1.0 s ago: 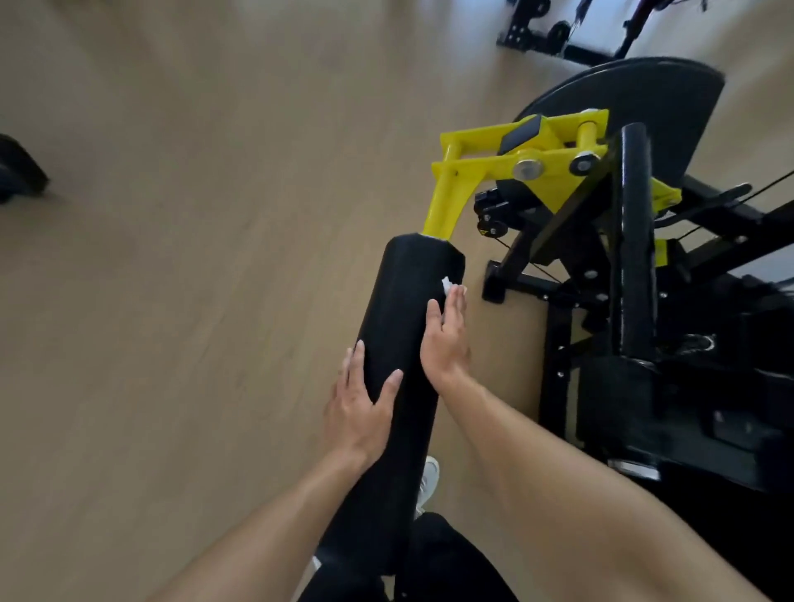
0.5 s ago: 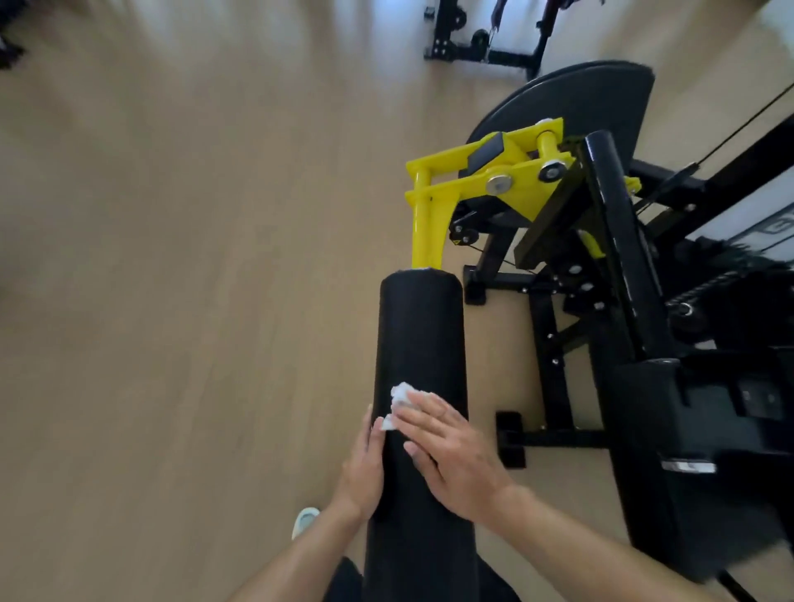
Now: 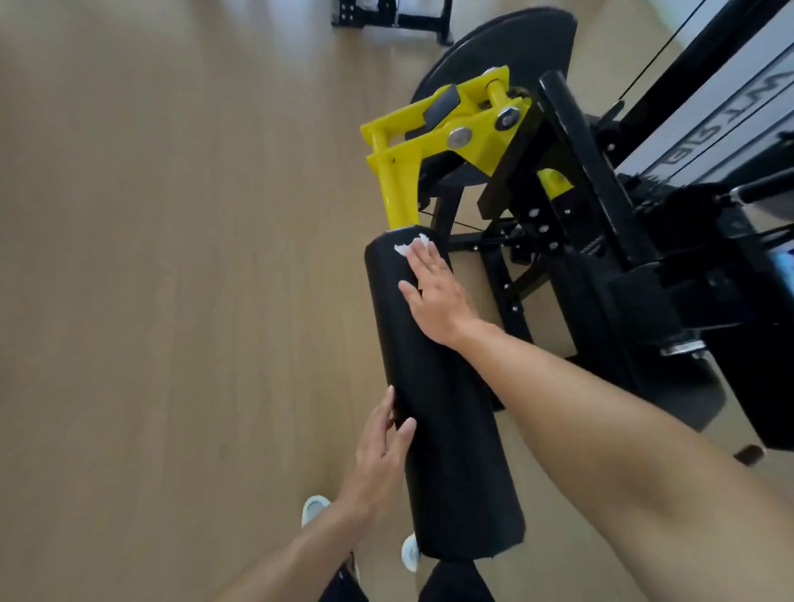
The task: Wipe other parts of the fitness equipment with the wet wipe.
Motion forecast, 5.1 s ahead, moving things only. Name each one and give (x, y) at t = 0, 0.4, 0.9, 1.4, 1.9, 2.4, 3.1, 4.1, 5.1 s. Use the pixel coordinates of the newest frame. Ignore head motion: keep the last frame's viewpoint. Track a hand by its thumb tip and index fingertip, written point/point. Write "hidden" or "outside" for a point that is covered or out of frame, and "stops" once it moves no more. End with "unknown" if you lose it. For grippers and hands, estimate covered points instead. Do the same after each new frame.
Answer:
white wet wipe: (412, 246) (456, 501) (493, 418) (437, 255) (444, 253) (453, 517) (412, 456) (475, 454) (466, 323)
left hand: (410, 417)/(393, 387) (424, 474)/(401, 438) (455, 442)/(415, 406) (412, 298)/(375, 294) (398, 302)/(377, 300) (407, 399)/(401, 402) (401, 488)/(431, 482) (434, 409)/(402, 376) (434, 338)/(400, 307)
right hand: (405, 280)/(411, 243) (474, 558)/(455, 509) (476, 457)/(487, 407) (429, 280)/(441, 250) (429, 268)/(441, 246) (487, 566)/(455, 518) (444, 479)/(407, 448) (484, 515)/(475, 448) (458, 348)/(463, 317)

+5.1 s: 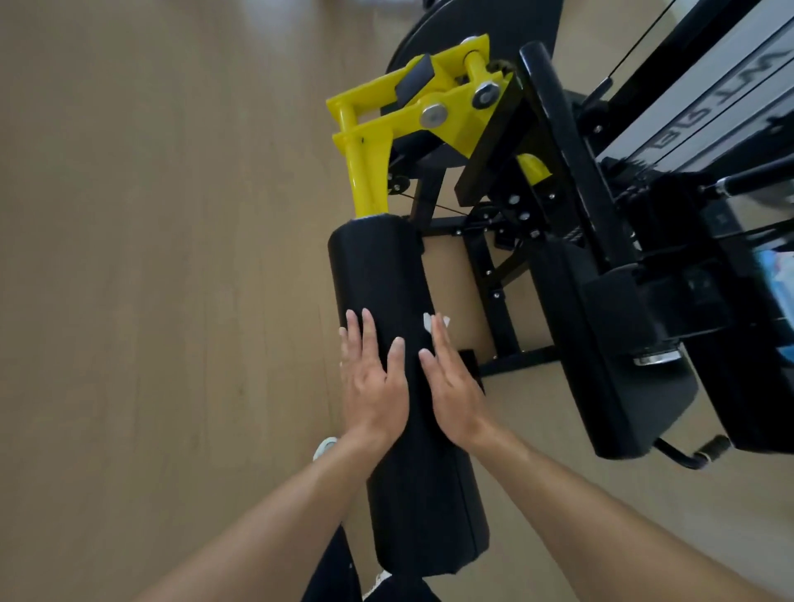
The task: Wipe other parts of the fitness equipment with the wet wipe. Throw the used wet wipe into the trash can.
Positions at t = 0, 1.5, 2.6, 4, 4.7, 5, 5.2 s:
white wet wipe: (433, 323) (422, 322) (502, 575) outside outside outside outside
left hand: (396, 341)/(362, 306) (397, 422)/(357, 389) (478, 496)/(463, 444) outside outside outside outside
right hand: (423, 350)/(431, 315) (412, 350)/(427, 313) (515, 574)/(496, 543) outside outside outside outside

